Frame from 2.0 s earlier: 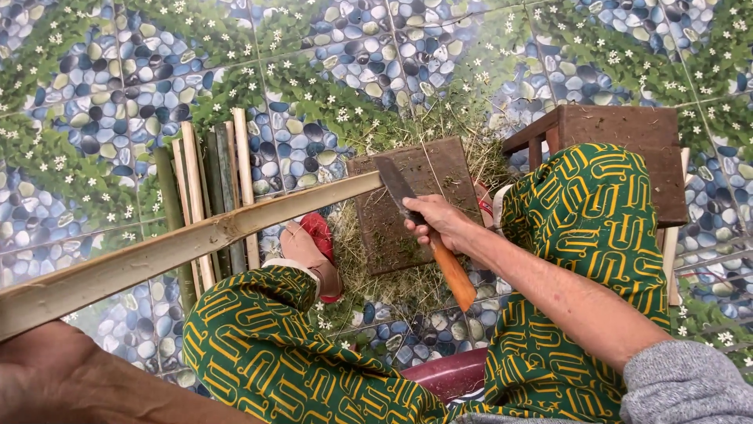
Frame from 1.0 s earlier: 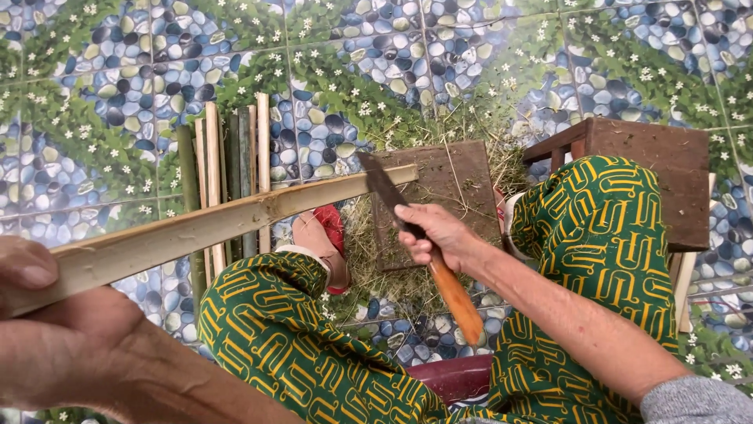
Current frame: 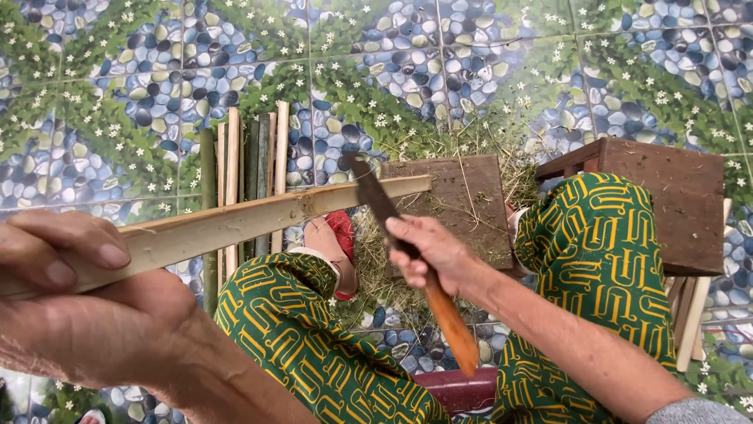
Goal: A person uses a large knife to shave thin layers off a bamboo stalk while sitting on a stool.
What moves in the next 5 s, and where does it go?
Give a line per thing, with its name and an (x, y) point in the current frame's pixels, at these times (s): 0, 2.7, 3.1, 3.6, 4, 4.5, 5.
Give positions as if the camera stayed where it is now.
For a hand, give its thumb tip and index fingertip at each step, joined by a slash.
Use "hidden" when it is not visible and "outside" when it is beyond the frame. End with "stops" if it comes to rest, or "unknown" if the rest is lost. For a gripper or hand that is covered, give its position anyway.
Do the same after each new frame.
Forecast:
long split bamboo strip: (256, 218) (265, 221) (237, 231) (228, 239) (224, 240) (252, 224) (256, 225)
large knife with orange wooden handle: (409, 251) (432, 245) (381, 267) (384, 259) (387, 262) (425, 231) (439, 200)
left hand: outside/(58, 289) outside/(55, 308) outside outside outside outside/(47, 276) (5, 297)/(66, 294)
right hand: (384, 230)/(388, 246) (413, 219)/(424, 232) (365, 243)/(372, 258) (370, 236)/(372, 254) (372, 241)/(372, 259) (416, 209)/(411, 215) (414, 202)/(419, 204)

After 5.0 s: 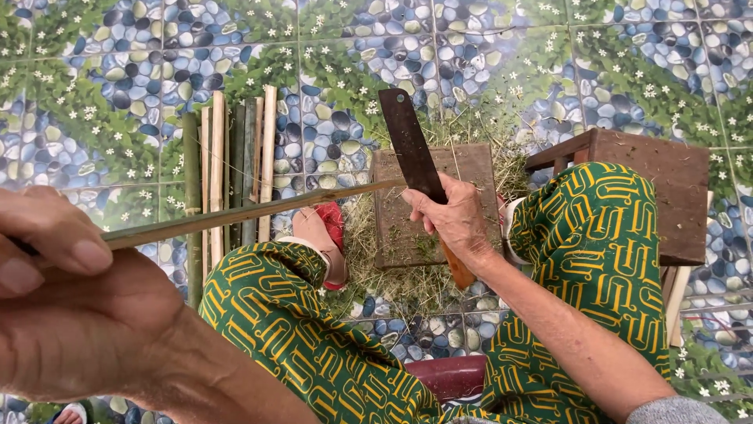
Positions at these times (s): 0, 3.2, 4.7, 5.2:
large knife with orange wooden handle: (432, 192) (404, 247) (390, 253) (442, 225)
left hand: outside/(27, 289) outside/(47, 258) outside/(28, 269) unknown
right hand: (406, 193)/(412, 196) (388, 221)/(386, 238) (371, 228)/(371, 248) (434, 195)/(431, 206)

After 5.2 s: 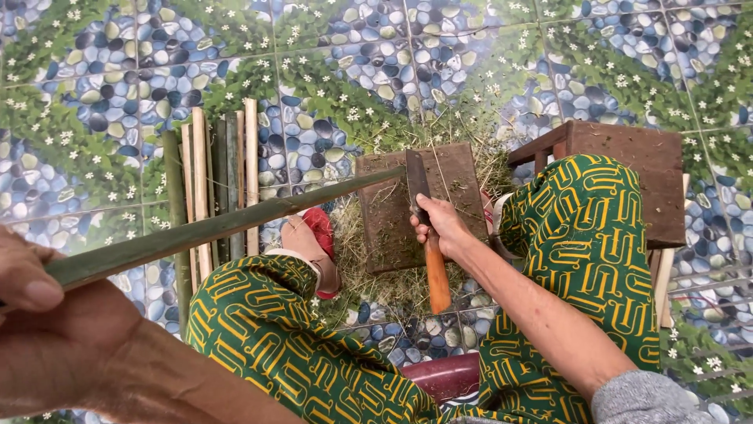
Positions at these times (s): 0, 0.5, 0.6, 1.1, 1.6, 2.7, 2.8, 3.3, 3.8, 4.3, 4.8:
long split bamboo strip: (221, 222) (228, 221) (225, 222) (216, 223) (216, 222) (248, 227) (247, 228) (245, 228) (238, 227) (195, 252) (172, 263)
large knife with orange wooden handle: (426, 227) (402, 237) (391, 242) (396, 239) (416, 235) (445, 227) (445, 227) (441, 231) (412, 249) (364, 272) (378, 266)
right hand: (415, 198)/(413, 209) (383, 209)/(384, 226) (370, 216)/(371, 234) (378, 212)/(377, 229) (407, 206)/(406, 210) (436, 198)/(441, 171) (435, 199)/(440, 172) (431, 202)/(432, 177) (395, 222)/(396, 184) (345, 248)/(339, 194) (357, 240)/(351, 192)

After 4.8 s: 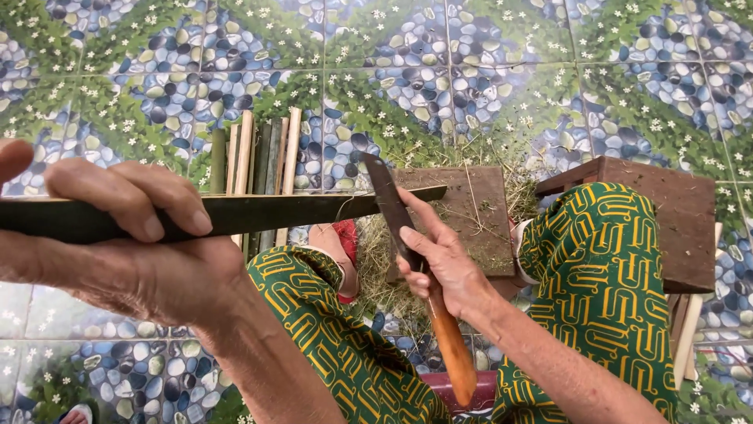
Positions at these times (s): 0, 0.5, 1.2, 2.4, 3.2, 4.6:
long split bamboo strip: (282, 211) (275, 213) (281, 209) (318, 188) (304, 201) (279, 217)
large knife with orange wooden handle: (416, 261) (394, 265) (403, 266) (458, 237) (456, 240) hidden
left hand: (10, 245)/(42, 152) outside/(31, 153) (16, 229)/(125, 226) (114, 197)/(155, 203) (109, 197)/(140, 212) (95, 253)/(103, 271)
right hand: (401, 234)/(397, 192) (380, 241)/(376, 192) (387, 243)/(378, 194) (448, 209)/(449, 178) (446, 216)/(449, 186) (454, 218)/(447, 199)

